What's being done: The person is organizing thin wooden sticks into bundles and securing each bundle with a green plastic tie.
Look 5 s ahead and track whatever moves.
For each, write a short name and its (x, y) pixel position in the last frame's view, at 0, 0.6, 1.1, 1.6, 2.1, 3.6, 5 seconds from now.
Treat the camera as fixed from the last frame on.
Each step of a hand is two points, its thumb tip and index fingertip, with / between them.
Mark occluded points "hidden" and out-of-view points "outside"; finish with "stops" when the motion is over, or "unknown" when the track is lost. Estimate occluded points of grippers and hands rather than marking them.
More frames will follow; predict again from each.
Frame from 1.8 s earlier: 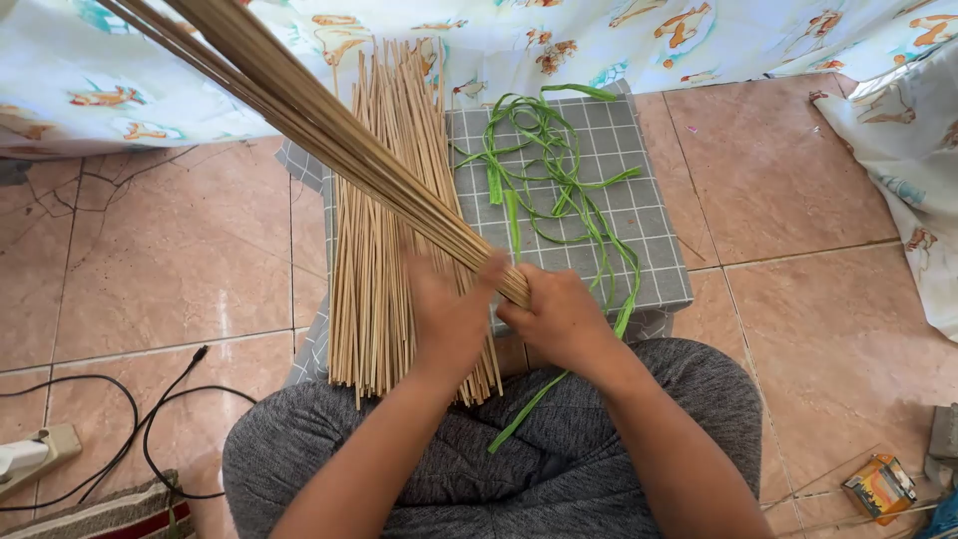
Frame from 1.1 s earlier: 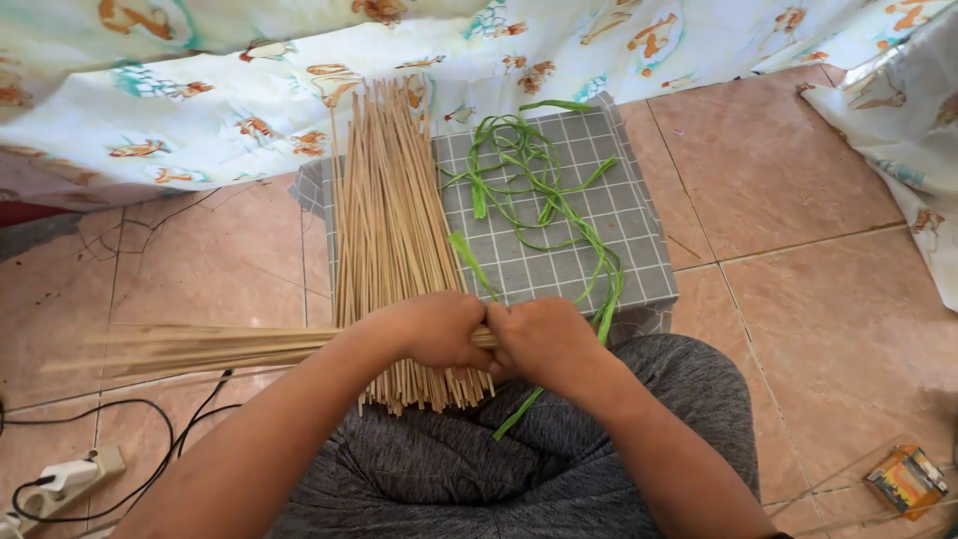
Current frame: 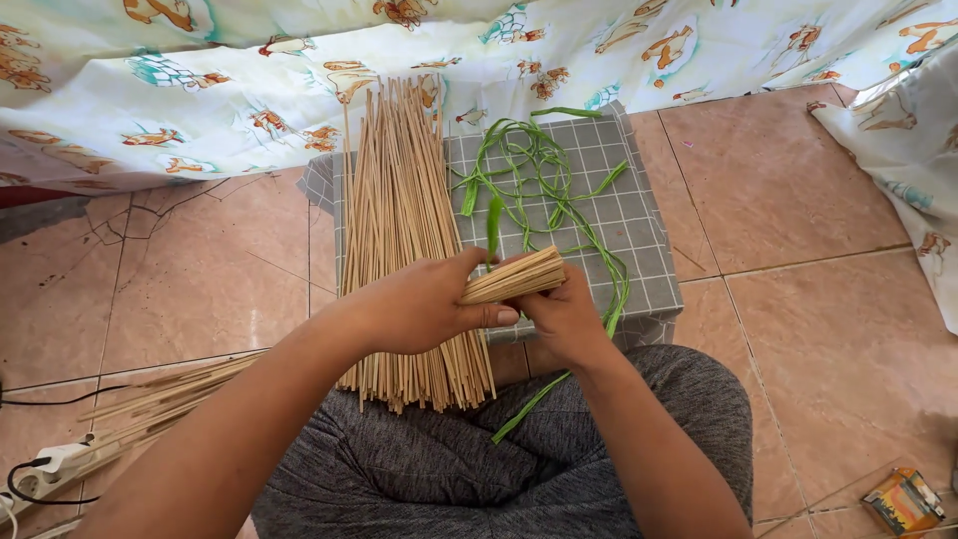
bundle of thin wooden sticks: (322, 352) (255, 330) (296, 351) (232, 350) (249, 352) (308, 384) (318, 335)
green plastic tie: (493, 252) (498, 302) (490, 327) (459, 316) (496, 350) (527, 352) (524, 291)
left hand: (512, 316)/(482, 271) (454, 308)/(433, 294) (493, 364)/(452, 357) (432, 305)/(404, 298) (447, 373)/(432, 362) (536, 487)/(474, 411) (484, 325)/(474, 327)
right hand: (496, 280)/(493, 279) (527, 304)/(513, 309) (486, 312)/(486, 322) (493, 353)/(501, 367) (524, 309)/(519, 321) (535, 258)/(523, 256) (533, 262)/(511, 258)

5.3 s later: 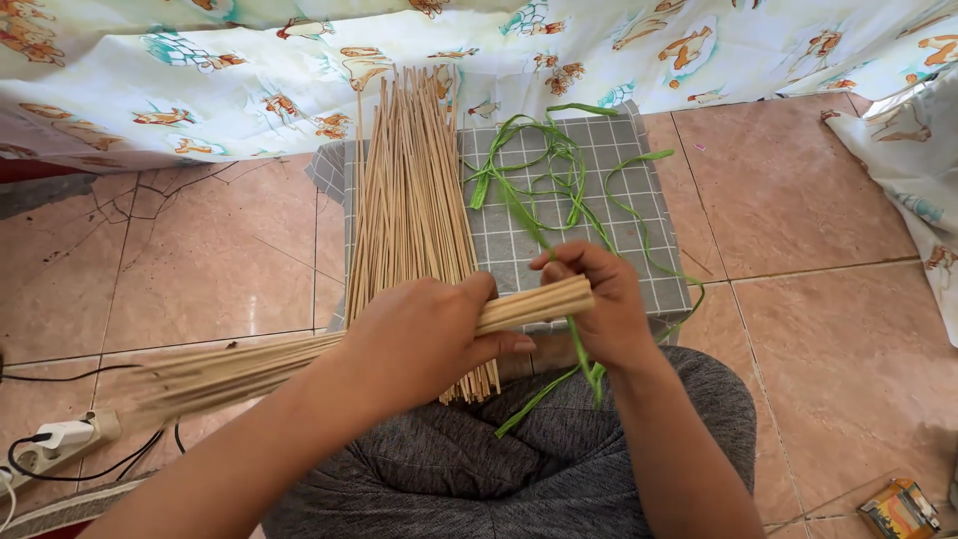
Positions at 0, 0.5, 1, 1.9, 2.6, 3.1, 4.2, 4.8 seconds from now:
bundle of thin wooden sticks: (344, 349) (348, 343) (245, 324) (217, 339) (324, 361) (354, 393) (245, 331) (343, 385)
green plastic tie: (557, 266) (498, 260) (510, 327) (476, 360) (492, 347) (568, 280) (546, 359) (561, 401)
left hand: (515, 343)/(472, 315) (522, 300)/(496, 283) (468, 323)/(455, 295) (435, 301)/(410, 298) (476, 304)/(454, 327) (541, 372)/(512, 355) (504, 352)/(472, 342) (543, 429)/(506, 405)
right hand: (551, 261)/(541, 258) (511, 312)/(496, 284) (561, 339)/(548, 344) (518, 424)/(525, 412) (532, 410)/(494, 389) (561, 288)/(541, 290) (611, 409)/(612, 394) (571, 322)/(566, 322)

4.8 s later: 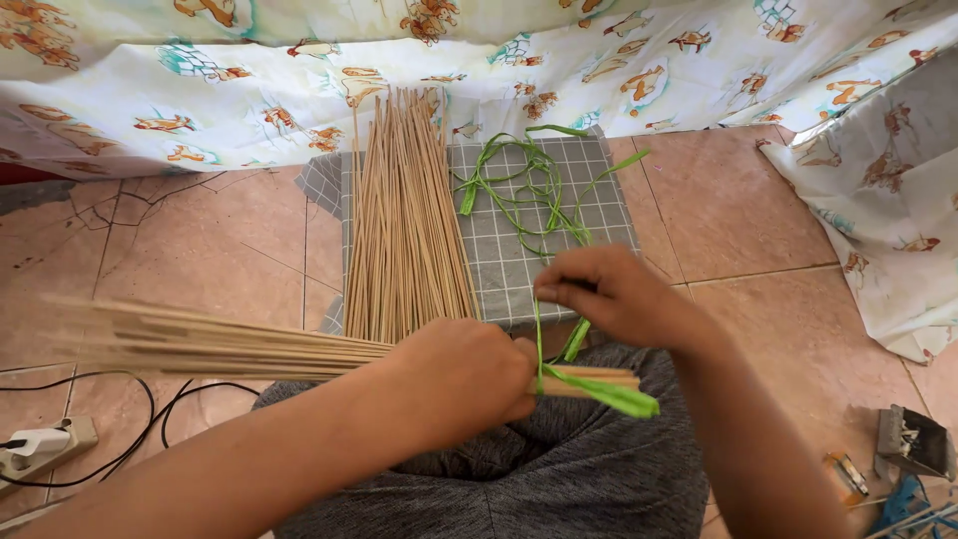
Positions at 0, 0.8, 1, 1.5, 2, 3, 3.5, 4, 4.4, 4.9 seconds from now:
bundle of thin wooden sticks: (344, 358) (282, 366) (275, 357) (301, 366) (363, 356) (300, 291) (254, 315) (274, 328) (319, 348) (340, 387)
green plastic tie: (540, 367) (519, 331) (531, 354) (509, 331) (535, 353) (493, 269) (474, 271) (505, 292) (553, 418) (491, 287)
left hand: (525, 393)/(492, 374) (482, 337)/(480, 331) (477, 367)/(474, 357) (498, 353)/(467, 344) (488, 349)/(473, 368) (459, 258)/(439, 263) (431, 269)/(422, 276) (465, 296)/(457, 300) (514, 415)/(502, 411) (483, 303)/(467, 266)
right hand: (548, 299)/(544, 299) (558, 398)/(547, 377) (580, 377)/(572, 363) (527, 387)/(529, 393) (550, 357)/(532, 348) (517, 345)/(509, 357) (523, 382)/(522, 385) (512, 365)/(502, 365) (558, 326)/(555, 326) (544, 370)/(552, 373)

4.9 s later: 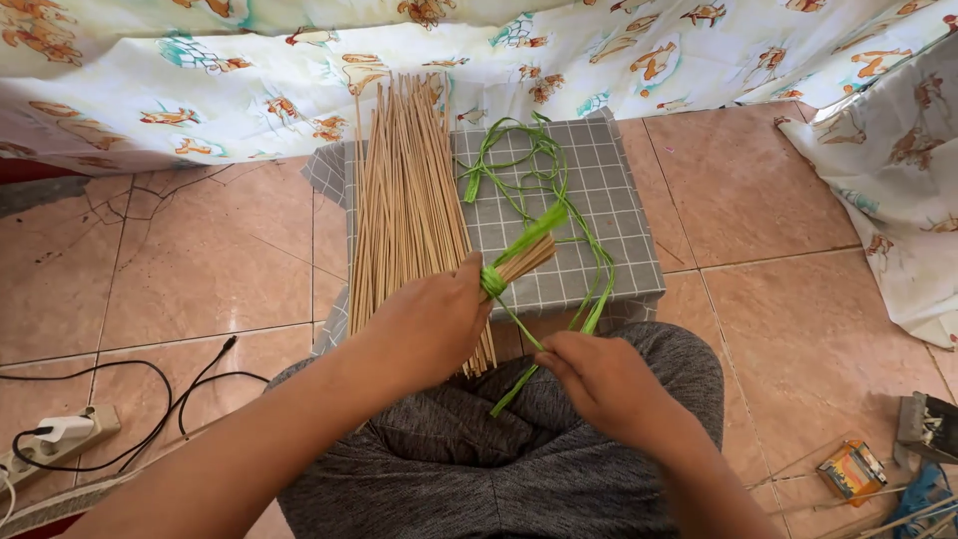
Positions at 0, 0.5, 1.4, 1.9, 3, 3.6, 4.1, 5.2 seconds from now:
bundle of thin wooden sticks: (344, 382) (317, 361) (471, 381) (464, 372) (469, 379) (469, 374) (472, 367) (465, 362)
green plastic tie: (493, 281) (534, 412) (521, 290) (492, 261) (499, 271) (499, 272) (505, 272) (493, 267)
left hand: (484, 297)/(468, 261) (499, 421)/(490, 413) (511, 278)/(521, 251) (476, 236)/(482, 234) (504, 258)/(499, 254) (506, 252)/(503, 240) (502, 249)/(510, 247) (488, 250)/(492, 247)
right hand: (547, 363)/(555, 366) (550, 352)/(549, 355) (526, 267)/(536, 297) (510, 244)/(511, 266) (508, 259)/(509, 247) (502, 258)/(499, 247) (517, 232)/(510, 251) (515, 233)/(504, 243)

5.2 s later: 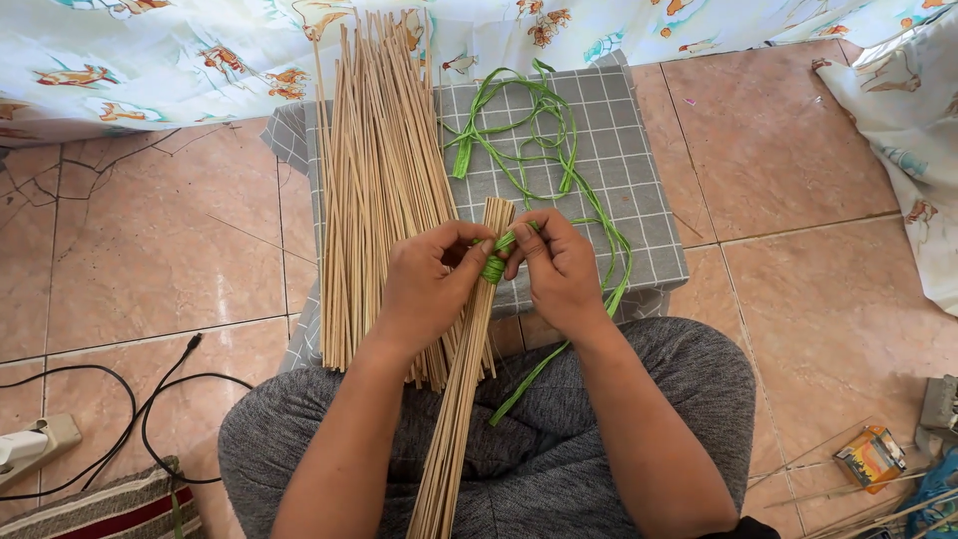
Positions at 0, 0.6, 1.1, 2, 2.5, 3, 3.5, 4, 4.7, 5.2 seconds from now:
bundle of thin wooden sticks: (461, 382) (455, 384) (450, 384) (453, 383) (455, 385) (460, 385) (449, 380) (470, 382) (723, 149) (648, 126)
green plastic tie: (494, 265) (488, 268) (490, 251) (484, 269) (490, 268) (491, 276) (479, 268) (497, 277) (586, 249) (637, 233)
left hand: (488, 245)/(492, 241) (480, 249)/(484, 253) (475, 243)/(478, 248) (476, 248)/(479, 247) (483, 258)/(494, 261) (491, 257)/(495, 252) (458, 224)/(460, 237) (478, 233)/(486, 237) (462, 265)/(467, 235) unknown
right hand: (521, 223)/(507, 234) (498, 228)/(485, 243) (492, 221)/(480, 240) (499, 260)/(512, 197) (488, 269)/(486, 241) (495, 255)/(492, 249) (500, 274)/(499, 273) (489, 282)/(472, 287) (765, 279)/(785, 268) (670, 222)/(681, 192)

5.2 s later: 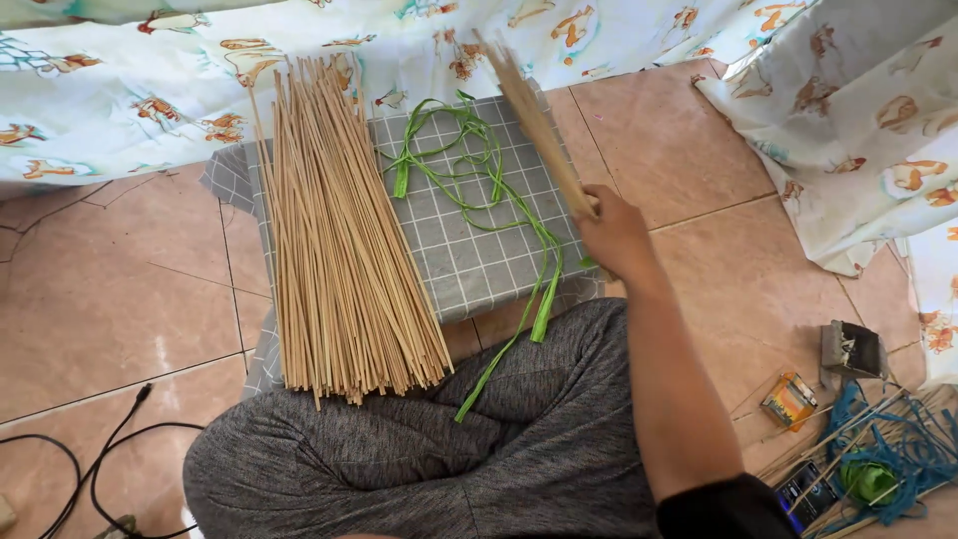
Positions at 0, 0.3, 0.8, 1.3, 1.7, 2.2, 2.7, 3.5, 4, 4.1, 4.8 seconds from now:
bundle of thin wooden sticks: (542, 138) (528, 149) (536, 146) (524, 133) (523, 134) (521, 130) (518, 144) stops
green plastic tie: (547, 230) (570, 220) (576, 223) (566, 217) (570, 217) (562, 219) stops
bunch of loose wooden sticks: hidden hidden hidden hidden hidden hidden (348, 236) (348, 231) (339, 234) (337, 231) (325, 239)
right hand: (575, 218)/(581, 192) (558, 226)/(567, 203) (563, 231)/(568, 201) (553, 223)/(564, 198) (549, 212)/(565, 190) (537, 214)/(552, 192) (435, 278)/(446, 247) (438, 307)/(419, 278) (434, 303)/(428, 271) (432, 303)/(427, 272) (422, 279)/(406, 273)

